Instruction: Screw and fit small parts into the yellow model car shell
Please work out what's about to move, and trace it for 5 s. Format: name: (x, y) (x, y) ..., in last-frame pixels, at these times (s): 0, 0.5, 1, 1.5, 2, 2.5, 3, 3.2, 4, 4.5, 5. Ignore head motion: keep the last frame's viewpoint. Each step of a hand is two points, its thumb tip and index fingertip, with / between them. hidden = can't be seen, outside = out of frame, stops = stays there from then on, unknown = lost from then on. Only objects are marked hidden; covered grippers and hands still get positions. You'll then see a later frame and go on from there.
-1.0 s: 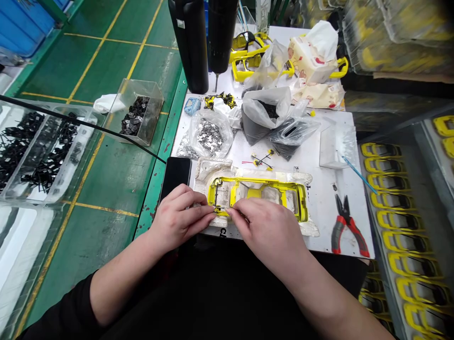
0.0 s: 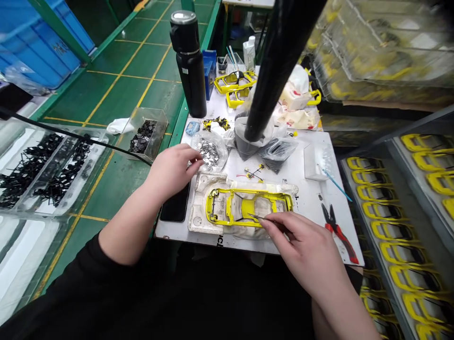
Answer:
metal tweezers: (266, 221) (277, 229) (272, 228) (272, 222) (249, 216) (245, 220) (231, 197) (225, 195) (222, 195) (290, 198) (303, 215)
small silver metal clip: hidden hidden hidden (205, 149) (237, 212) (235, 219) (217, 194) (215, 194) (215, 194) (215, 192) hidden
left hand: (203, 164)/(201, 166) (206, 156)/(207, 157) (204, 148)/(208, 147) (208, 151)/(206, 152) (229, 213)/(237, 211) (228, 219)/(235, 217) (207, 198)/(207, 196) (204, 198)/(205, 199) (208, 200)/(213, 196) (210, 200)/(212, 196) (210, 141)/(204, 124)
right hand: (264, 223)/(263, 221) (277, 232)/(275, 231) (271, 229)/(268, 227) (271, 223)/(268, 222) (253, 217)/(251, 216) (249, 222)/(249, 223) (236, 199)/(239, 205) (230, 195)/(235, 203) (227, 195)/(232, 203) (292, 203)/(288, 197) (311, 217)/(311, 212)

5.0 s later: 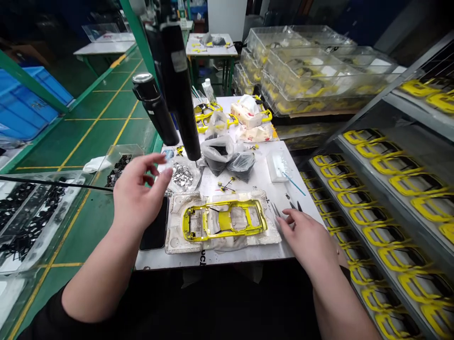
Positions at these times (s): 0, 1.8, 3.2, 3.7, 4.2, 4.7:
black electric screwdriver: (180, 94) hidden hidden hidden (243, 235) (222, 171)
left hand: (172, 167)/(166, 154) (239, 165)/(236, 164) unknown

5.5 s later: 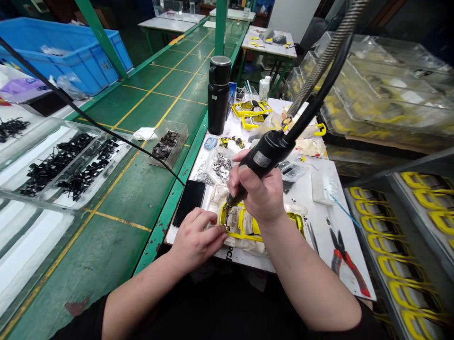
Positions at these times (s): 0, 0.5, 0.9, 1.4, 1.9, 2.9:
black electric screwdriver: (257, 164) (241, 168) (241, 170) (243, 169) (240, 173) outside
left hand: (224, 232)/(226, 229) (226, 233)/(228, 230) (225, 233)/(229, 231) (225, 233)/(228, 230) (223, 232)/(227, 229) (287, 173)/(281, 170)
right hand: (239, 170)/(235, 161) (210, 190)/(218, 176) (205, 191)/(222, 182) (210, 189)/(217, 173) (203, 196)/(220, 187) (394, 296)/(380, 263)

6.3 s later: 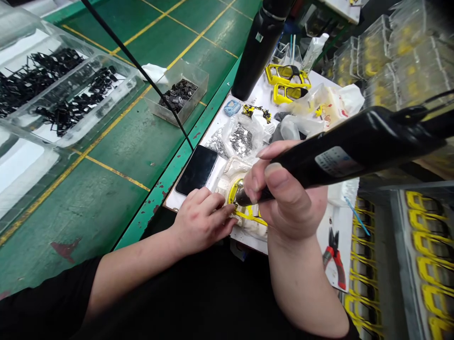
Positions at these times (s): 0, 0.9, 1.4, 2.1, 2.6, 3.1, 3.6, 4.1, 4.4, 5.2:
yellow model car shell: (255, 212) (255, 212) (255, 212) (255, 212) (255, 212) (255, 212) (255, 212) (288, 200) (302, 227) (287, 297)
black electric screwdriver: (326, 159) (305, 169) (302, 165) (305, 150) (305, 150) (307, 153) (426, 105) (405, 9) stops
left hand: (235, 217)/(235, 207) (231, 217)/(233, 207) (231, 218)/(234, 208) (233, 218)/(234, 207) (233, 218)/(234, 207) (232, 217)/(234, 207) (231, 215)/(236, 207) (250, 227)/(261, 193) (325, 255)/(323, 222) (332, 332)/(338, 307)
right hand: (264, 172)/(261, 158) (228, 206)/(244, 188) (237, 199)/(247, 180) (241, 174)/(242, 168) (241, 173)/(244, 177) (244, 171)/(253, 180) (305, 180)/(314, 150) (268, 226)/(337, 188) (304, 249)/(339, 244) (313, 313)/(337, 323)

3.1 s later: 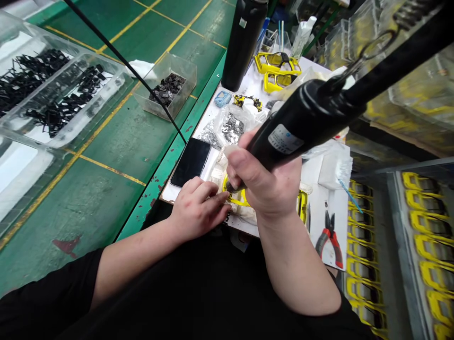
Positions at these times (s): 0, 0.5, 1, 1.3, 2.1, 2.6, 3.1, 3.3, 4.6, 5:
yellow model car shell: (250, 198) (250, 198) (286, 185) (304, 212) (294, 283) (293, 321) (274, 313) (272, 311) (271, 300) (271, 302)
black electric screwdriver: (291, 132) (401, 74) outside stops
red-handled pliers: (329, 236) (329, 236) (329, 236) (329, 236) (329, 236) (329, 236) (329, 236) (325, 255) (310, 286) (302, 280)
left hand: (227, 205)/(228, 195) (226, 203)/(230, 194) (242, 210)/(248, 174) (315, 230)/(313, 200) (322, 298)/(326, 275) outside/(339, 295) (286, 269)/(300, 244) (281, 265)/(296, 246) (299, 304)/(285, 236) (300, 296)/(282, 238)
right hand: (223, 146)/(238, 160) (289, 157)/(297, 129) (262, 211)/(325, 166) (297, 229)/(328, 220) (307, 286)/(326, 290) outside/(299, 329) (313, 245)/(331, 239) (313, 264)/(329, 251) (292, 285)/(288, 270) (287, 281)/(286, 267)

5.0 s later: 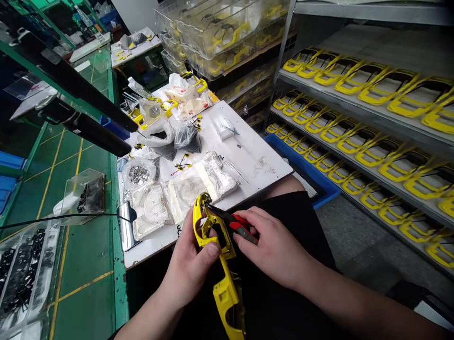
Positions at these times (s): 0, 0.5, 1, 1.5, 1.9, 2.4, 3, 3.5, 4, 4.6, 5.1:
yellow model car shell: (220, 264) (219, 266) (220, 268) (222, 267) (214, 268) (185, 277) (181, 248) (179, 253) (174, 218) (170, 189) (191, 199)
red-handled pliers: (236, 223) (235, 220) (236, 218) (236, 218) (237, 225) (223, 258) (195, 283) (205, 282) (220, 245) (251, 170) (225, 173)
left hand: (212, 242)/(207, 210) (207, 243)/(202, 207) (210, 242)/(207, 210) (217, 242)/(210, 210) (195, 264)/(201, 212) (150, 286)/(181, 213) outside/(161, 211) (204, 336)/(167, 214) unknown
right hand: (236, 233)/(230, 224) (236, 233)/(227, 221) (242, 228)/(239, 225) (244, 225)/(238, 217) (241, 233)/(233, 221) (233, 261)/(221, 245) (226, 270)/(197, 251) (228, 271)/(204, 254) (236, 239)/(217, 222) (247, 181)/(250, 163) (204, 192)/(188, 179)

